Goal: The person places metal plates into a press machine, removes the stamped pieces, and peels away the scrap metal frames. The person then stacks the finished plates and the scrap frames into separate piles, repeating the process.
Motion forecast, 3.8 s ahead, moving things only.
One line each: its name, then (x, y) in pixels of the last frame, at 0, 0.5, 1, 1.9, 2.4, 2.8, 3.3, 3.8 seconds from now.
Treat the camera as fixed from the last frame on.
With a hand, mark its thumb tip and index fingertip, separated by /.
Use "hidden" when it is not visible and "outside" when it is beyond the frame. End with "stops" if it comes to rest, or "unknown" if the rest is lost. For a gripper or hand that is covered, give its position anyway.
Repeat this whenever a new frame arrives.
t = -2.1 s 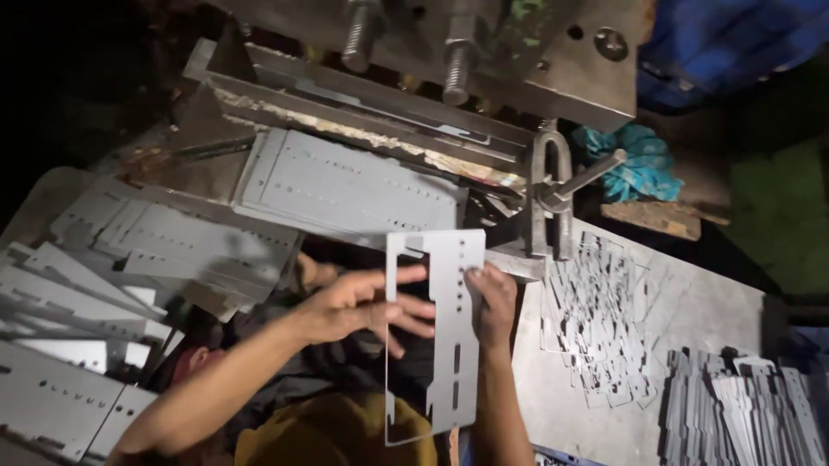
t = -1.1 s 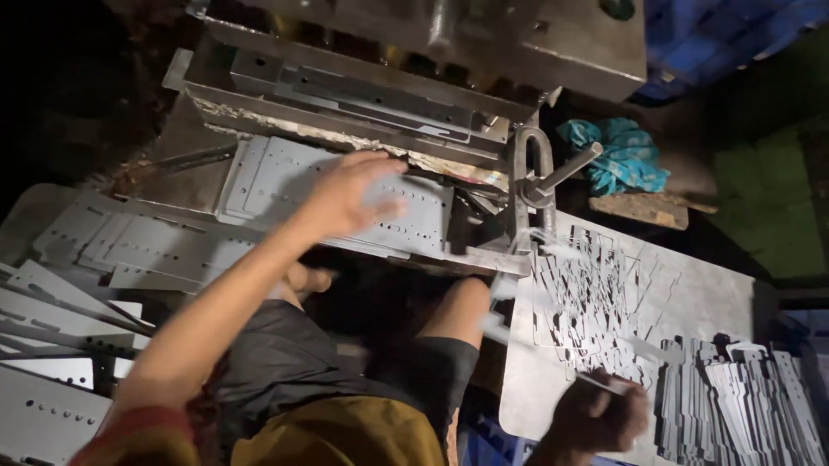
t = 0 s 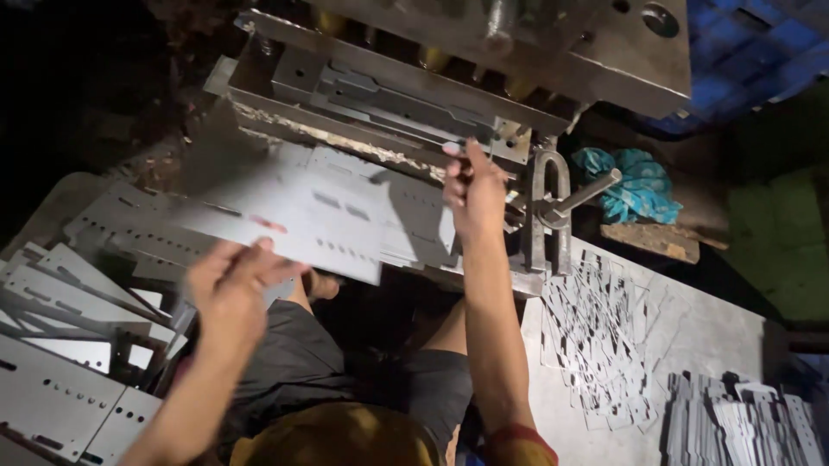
perforated grey metal plate: (402, 119) (535, 297) hidden hidden hidden hidden hidden hidden
perforated grey metal plate: (282, 201) (404, 114) (404, 114) (403, 230) (427, 338) (372, 290) (401, 123) (401, 123)
perforated grey metal plate: (382, 207) (382, 207) (354, 220) (326, 142) (402, 126) (402, 126) (401, 277) (445, 332)
left hand: (257, 236)/(267, 232) (389, 119)/(397, 135) (335, 274)/(375, 237) (295, 180)/(307, 177) (431, 227)/(444, 251) (332, 287)/(354, 245) (371, 143)/(382, 134) (423, 285)/(449, 291)
right hand: (470, 145)/(448, 157) (588, 372)/(611, 370) (549, 365)/(534, 352) (477, 257)/(480, 253) (527, 348)/(511, 312) (446, 196)/(430, 203) (477, 289)/(461, 307) (508, 314)/(492, 320)

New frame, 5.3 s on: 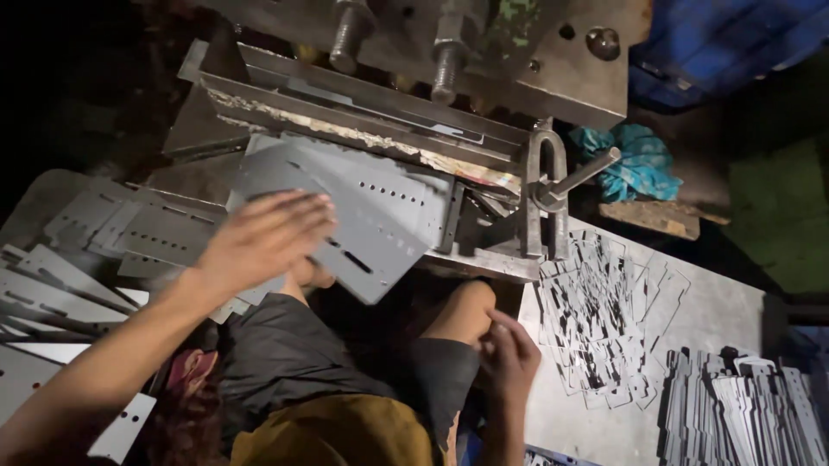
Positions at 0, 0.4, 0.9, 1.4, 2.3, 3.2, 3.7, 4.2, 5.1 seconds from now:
perforated grey metal plate: (386, 114) (387, 117) (588, 331) (571, 343) hidden hidden hidden hidden hidden
perforated grey metal plate: (337, 217) (285, 193) (393, 105) (393, 105) (445, 338) (388, 116) (388, 116) (391, 148) (557, 345)
perforated grey metal plate: (369, 188) (369, 188) (369, 188) (222, 151) (392, 105) (412, 274) (420, 325) (294, 211) (387, 130)
perforated grey metal plate: hidden hidden hidden (331, 207) (331, 207) (331, 207) (331, 207) (329, 215) (327, 225)
left hand: (319, 260)/(338, 223) (280, 232)/(286, 216) (395, 206)/(398, 163) (245, 216)/(249, 208) (421, 285)/(452, 293) (359, 125)/(378, 124) (392, 292)/(425, 287) (267, 223)/(283, 187) (349, 288)/(373, 226)
right hand: (504, 329)/(495, 319) (479, 138)/(456, 144) (623, 387)/(605, 387) (470, 261)/(461, 248) (510, 299)/(491, 283) (487, 311)/(474, 324) (476, 297)/(467, 303) (461, 172)/(442, 178) (625, 388)/(606, 385)

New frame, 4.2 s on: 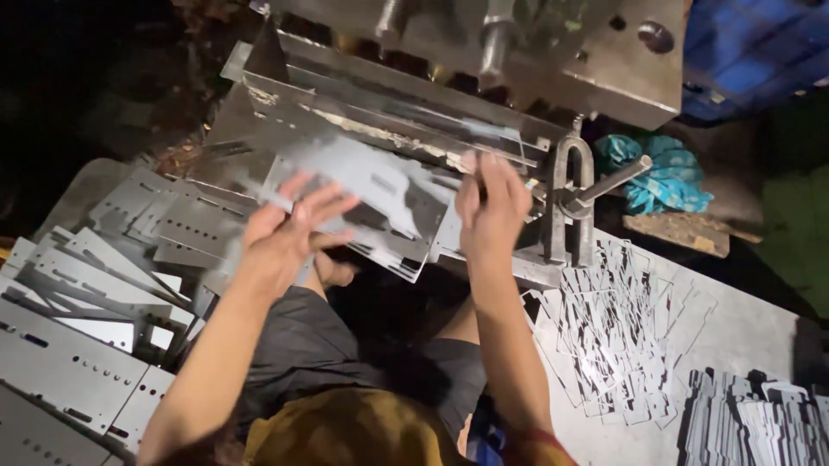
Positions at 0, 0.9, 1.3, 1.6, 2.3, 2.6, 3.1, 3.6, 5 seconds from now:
perforated grey metal plate: (427, 136) (579, 342) (579, 342) (579, 342) (569, 343) (573, 340) hidden hidden hidden
perforated grey metal plate: (330, 194) (421, 123) (421, 123) (437, 115) hidden hidden hidden hidden hidden
perforated grey metal plate: (363, 200) (358, 212) (359, 196) (364, 190) (364, 190) (364, 190) (370, 167) (329, 190) (421, 110)
perforated grey metal plate: hidden hidden hidden hidden hidden hidden (376, 210) hidden (365, 187)
narrow stamped metal strip: hidden hidden hidden (446, 107) (680, 322) (670, 303) stops
left hand: (306, 203)/(321, 171) (376, 274)/(402, 215) (352, 269)/(395, 218) (351, 278)/(389, 231) (365, 219)/(387, 196) (371, 211)/(384, 179) (349, 174)/(374, 161) (303, 226)/(305, 215) (352, 179)/(377, 163)
right hand: (492, 164)/(473, 170) (646, 396)/(626, 391) (496, 286)/(487, 277) (500, 162)/(482, 160) (549, 353)/(570, 353) (561, 316)/(611, 308) (590, 304)/(625, 300) (470, 324)/(481, 308) (438, 330)/(439, 321)

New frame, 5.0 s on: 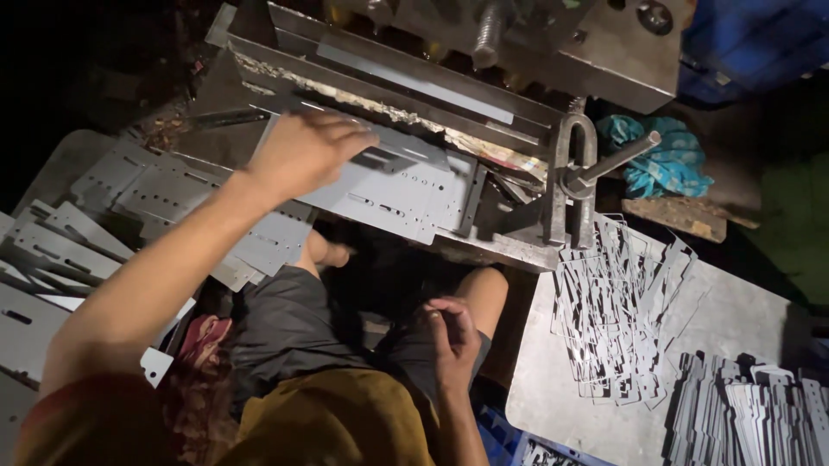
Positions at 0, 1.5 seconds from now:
perforated grey metal plate: (356, 162) (389, 166)
left hand: (342, 153)/(369, 137) (415, 298)/(421, 263)
right hand: (433, 312)/(433, 303) (588, 311)/(593, 309)

